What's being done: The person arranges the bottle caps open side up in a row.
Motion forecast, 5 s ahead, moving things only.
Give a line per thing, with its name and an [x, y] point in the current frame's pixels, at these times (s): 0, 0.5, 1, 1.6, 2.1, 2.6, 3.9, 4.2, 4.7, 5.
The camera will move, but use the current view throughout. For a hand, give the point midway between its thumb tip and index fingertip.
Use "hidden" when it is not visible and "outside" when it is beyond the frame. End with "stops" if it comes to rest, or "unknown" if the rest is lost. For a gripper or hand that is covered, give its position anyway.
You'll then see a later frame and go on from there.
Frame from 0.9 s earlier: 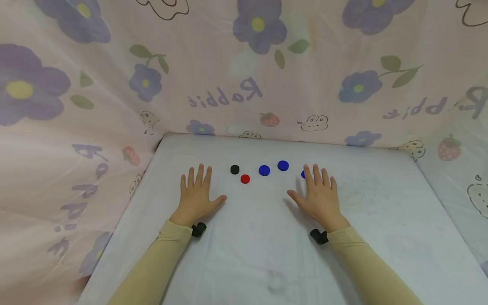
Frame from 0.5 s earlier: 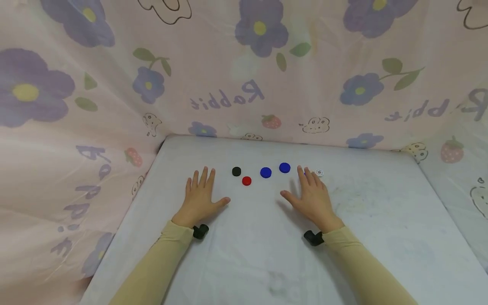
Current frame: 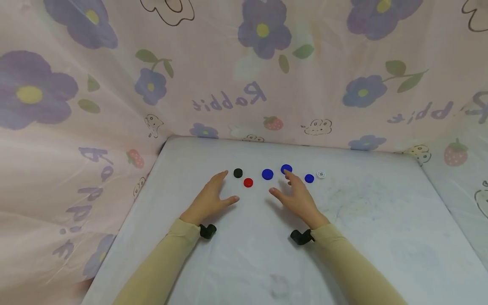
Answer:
red bottle cap: [248, 182] [248, 182] [251, 183] [248, 191] [248, 192] [248, 194] [244, 191] stops
left hand: [234, 185] [246, 188] [250, 191] [249, 194] [250, 195] [250, 197] [244, 194] stops
right hand: [280, 181] [260, 184] [256, 188] [254, 194] [254, 195] [254, 196] [249, 194] [249, 191] [251, 194] [250, 195]

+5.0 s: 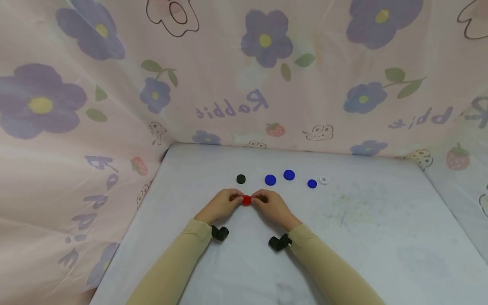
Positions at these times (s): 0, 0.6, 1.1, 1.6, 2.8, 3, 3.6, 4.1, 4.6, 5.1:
black bottle cap: [241, 179] [241, 179] [241, 179] [241, 179] [242, 186] [243, 186] [249, 189] [257, 196] stops
left hand: [246, 200] [246, 201] [246, 201] [240, 185] [245, 189] [245, 188] [251, 190] [258, 198] stops
right hand: [253, 201] [253, 201] [253, 201] [248, 186] [247, 187] [247, 187] [254, 191] [262, 198] stops

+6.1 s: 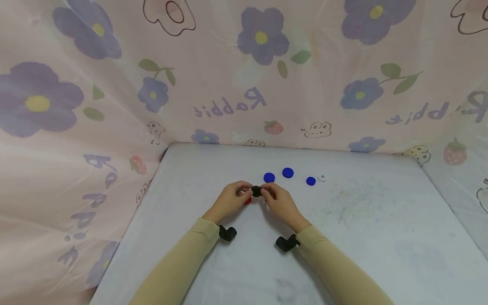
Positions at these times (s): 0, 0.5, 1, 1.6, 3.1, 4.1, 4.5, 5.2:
black bottle cap: [256, 191] [256, 191] [256, 192] [255, 200] stops
large blue bottle cap: [269, 178] [269, 178] [269, 178] [269, 178] [269, 178] [266, 175] [262, 174] [259, 180]
left hand: [255, 191] [255, 191] [256, 194] [254, 202] [255, 183] stops
right hand: [263, 191] [261, 195] [260, 194] [260, 202] [278, 186] [271, 178] [268, 180] [266, 182]

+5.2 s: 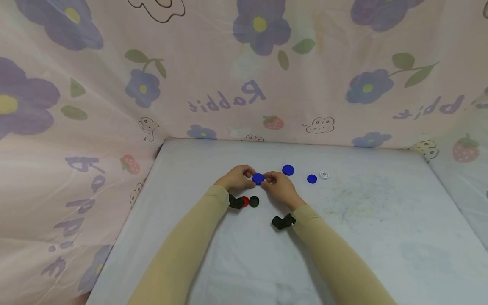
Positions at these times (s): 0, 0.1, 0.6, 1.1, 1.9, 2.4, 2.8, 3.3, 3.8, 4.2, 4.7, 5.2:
large blue bottle cap: [258, 179] [258, 177] [259, 181] [261, 187] [262, 185] [262, 186] [264, 189] [268, 195] [266, 202] stops
left hand: [257, 181] [258, 181] [258, 184] [259, 189] [260, 186] [260, 185] [262, 187] [266, 199] [263, 203] [264, 204] [264, 205] [264, 201]
right hand: [265, 181] [265, 180] [264, 183] [266, 188] [270, 188] [270, 188] [270, 190] [273, 195] [271, 202] stops

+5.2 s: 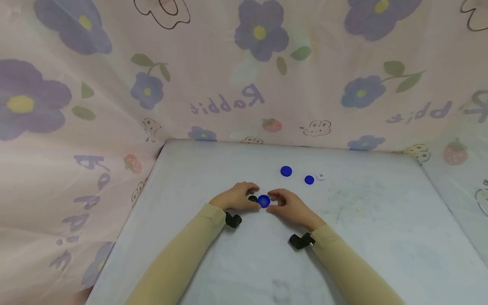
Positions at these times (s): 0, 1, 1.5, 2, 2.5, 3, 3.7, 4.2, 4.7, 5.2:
large blue bottle cap: [286, 171] [286, 171] [286, 171] [283, 177] [275, 180] [276, 186] [275, 185] [274, 183] [274, 183] [274, 187]
left hand: [262, 200] [286, 177] [286, 178] [284, 180] [276, 183] [276, 187] [275, 186] [274, 183] [273, 182] [274, 188]
right hand: [270, 202] [294, 173] [292, 174] [289, 178] [281, 181] [282, 187] stops

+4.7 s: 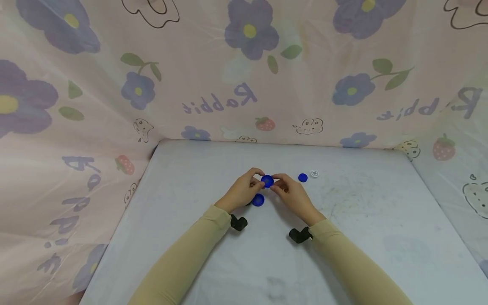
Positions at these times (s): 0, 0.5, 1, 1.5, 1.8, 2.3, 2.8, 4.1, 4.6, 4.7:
large blue bottle cap: [267, 181] [268, 185] [270, 191] [271, 197] [270, 200] [270, 200] [270, 200] hidden hidden hidden
left hand: [267, 180] [268, 187] [271, 193] [271, 202] [270, 203] [270, 202] [269, 202] [295, 193] [304, 186] [303, 185]
right hand: [274, 182] [274, 186] [274, 193] [274, 200] [275, 202] [274, 202] [274, 203] [306, 192] [311, 182] [310, 181]

